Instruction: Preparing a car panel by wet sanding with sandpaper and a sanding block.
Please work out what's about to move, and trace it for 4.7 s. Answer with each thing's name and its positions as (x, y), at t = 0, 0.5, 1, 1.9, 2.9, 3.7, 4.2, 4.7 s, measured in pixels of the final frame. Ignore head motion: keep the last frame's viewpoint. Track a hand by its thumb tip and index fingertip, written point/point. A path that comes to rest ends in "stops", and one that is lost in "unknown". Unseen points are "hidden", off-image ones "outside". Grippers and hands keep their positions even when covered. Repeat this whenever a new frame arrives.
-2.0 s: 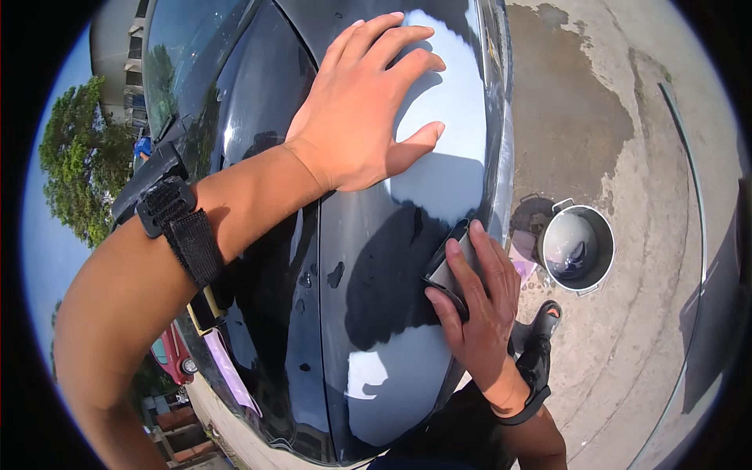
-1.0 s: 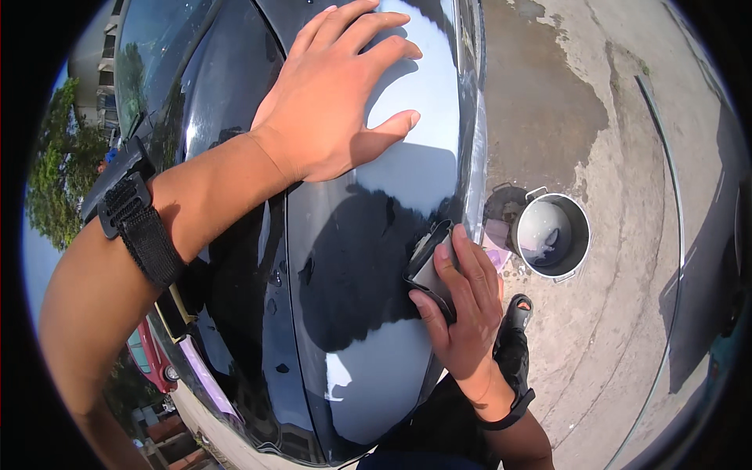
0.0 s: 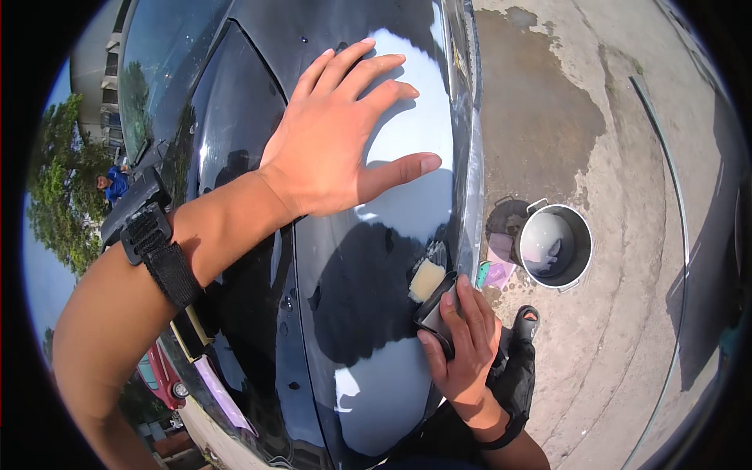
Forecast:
black sanding block wrapped in sandpaper: (441, 314) (435, 294) (429, 267) (447, 264) (439, 306) (443, 277) (536, 260) (530, 250)
left hand: (417, 156)/(404, 91) (426, 141)/(403, 78) (424, 137)/(392, 78) (431, 135)/(406, 85) (425, 129)/(400, 83) (422, 133)/(403, 89) (339, 158)/(323, 86) (343, 131)/(299, 52)
right hand: (418, 317)/(443, 279) (409, 317)/(433, 278) (407, 302)/(429, 262) (433, 288)/(452, 251) (426, 312)/(444, 276) (426, 304)/(448, 267) (531, 257)/(538, 252) (524, 249)/(531, 248)

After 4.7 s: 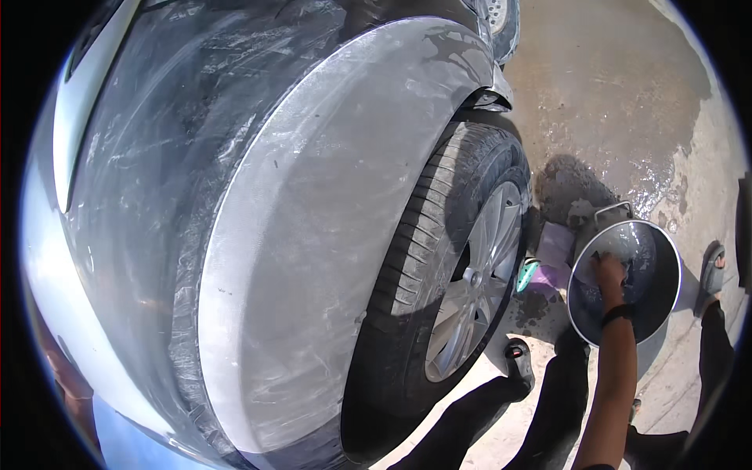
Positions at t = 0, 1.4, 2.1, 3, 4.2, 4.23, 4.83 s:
black sanding block wrapped in sandpaper: (600, 264) (220, 440) (246, 464) (230, 449) (221, 437) (227, 443) (240, 466)
left hand: (66, 348)/(39, 254) (73, 326)/(46, 253) (73, 326)/(49, 256) (74, 322)/(51, 253) (71, 320)/(46, 254) (69, 316)/(44, 250) (75, 326)/(48, 257)
right hand: (593, 262)/(603, 261) (230, 442)/(211, 440) (242, 452)/(234, 455) (229, 438)/(213, 437) (233, 440)/(216, 442) (231, 437)/(214, 439) (240, 455)/(229, 459)

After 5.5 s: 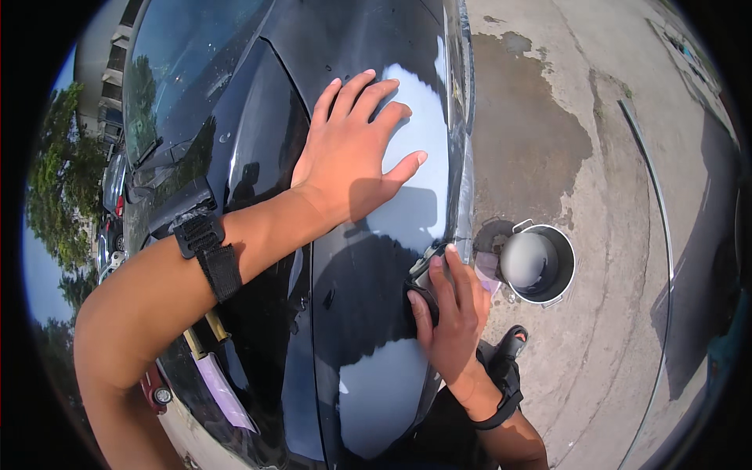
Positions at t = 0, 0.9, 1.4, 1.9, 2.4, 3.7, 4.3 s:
black sanding block wrapped in sandpaper: (430, 280) (510, 313) (519, 267) (513, 264) (435, 318) (440, 309) (435, 284)
left hand: (416, 156)/(401, 116) (411, 150)/(398, 106) (268, 180)/(257, 156) unknown
right hand: (412, 298)/(434, 263) (519, 285)/(511, 282) (512, 269)/(519, 263) (515, 265)/(522, 259) (417, 336)/(438, 302) (421, 331)/(438, 300) (420, 305)/(437, 278)

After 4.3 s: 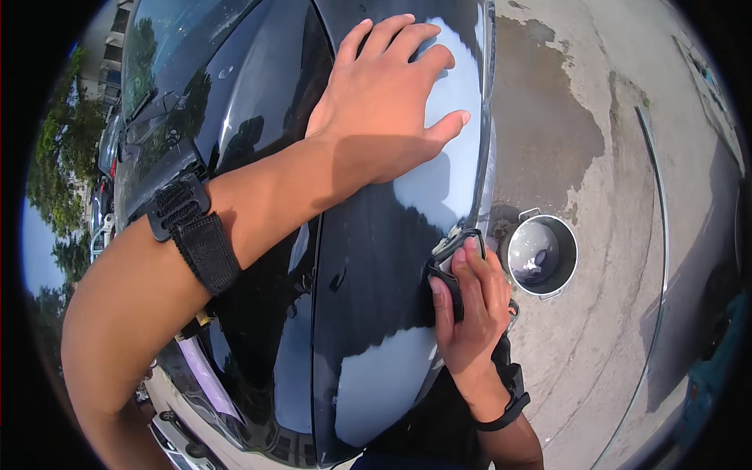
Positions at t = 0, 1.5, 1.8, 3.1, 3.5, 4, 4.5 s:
black sanding block wrapped in sandpaper: (454, 269) (500, 261) (476, 288) (518, 259) (488, 294) (460, 292) (452, 274)
left hand: (456, 111)/(445, 63) (435, 111)/(432, 64) (429, 110)/(429, 61) (312, 93)/(290, 19) (425, 98)/(410, 33) (436, 101)/(425, 43) (439, 105)/(436, 50)
right hand: (434, 291)/(456, 263) (499, 284)/(472, 238) (473, 313)/(436, 279) (517, 252)/(523, 248) (469, 309)/(489, 279) (441, 307)/(460, 280) (433, 296)/(455, 272)

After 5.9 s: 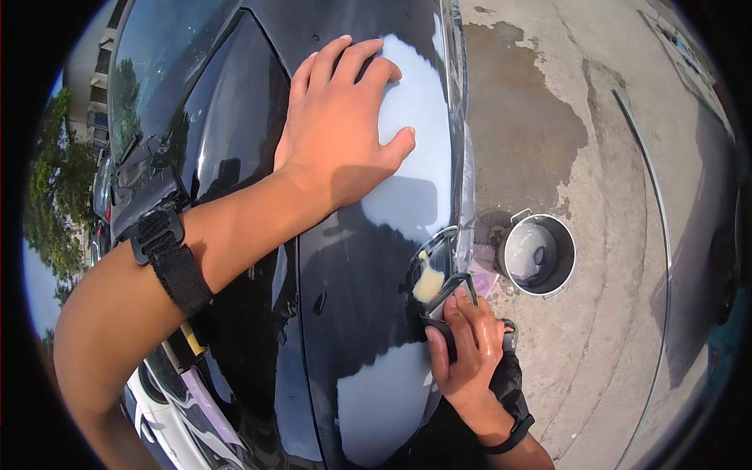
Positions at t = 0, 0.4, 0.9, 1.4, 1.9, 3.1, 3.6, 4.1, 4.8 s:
black sanding block wrapped in sandpaper: (448, 310) (439, 271) (441, 275) (436, 270) (441, 266) (514, 281) (525, 266) (512, 258) (456, 295)
left hand: (397, 120)/(386, 67) (393, 119)/(385, 66) (398, 129)/(388, 72) (397, 127)/(387, 73) (398, 123)/(389, 71) (384, 128)/(380, 77) (254, 128)/(230, 73) unknown
right hand: (426, 306)/(445, 276) (419, 307)/(440, 278) (418, 305)/(438, 277) (417, 301)/(437, 271) (424, 306)/(444, 277) (526, 249)/(511, 252) (518, 255)/(517, 255) (509, 254)/(513, 252) (424, 317)/(443, 276)

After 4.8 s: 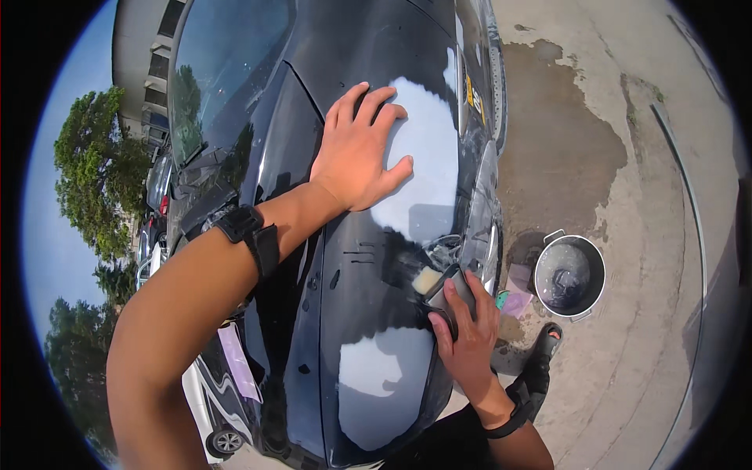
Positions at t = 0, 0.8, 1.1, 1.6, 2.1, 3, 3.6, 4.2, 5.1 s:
black sanding block wrapped in sandpaper: (450, 301) (438, 289) (440, 295) (439, 308) (439, 299) (435, 275) (442, 303) (443, 276) (427, 309)
right hand: (422, 316)/(438, 283) (422, 304)/(438, 279) (421, 313)/(437, 287) (416, 317)/(435, 291) (419, 308)/(435, 281) (414, 301)/(431, 273) (423, 315)/(440, 291) (427, 304)/(445, 278) (417, 331)/(430, 289)

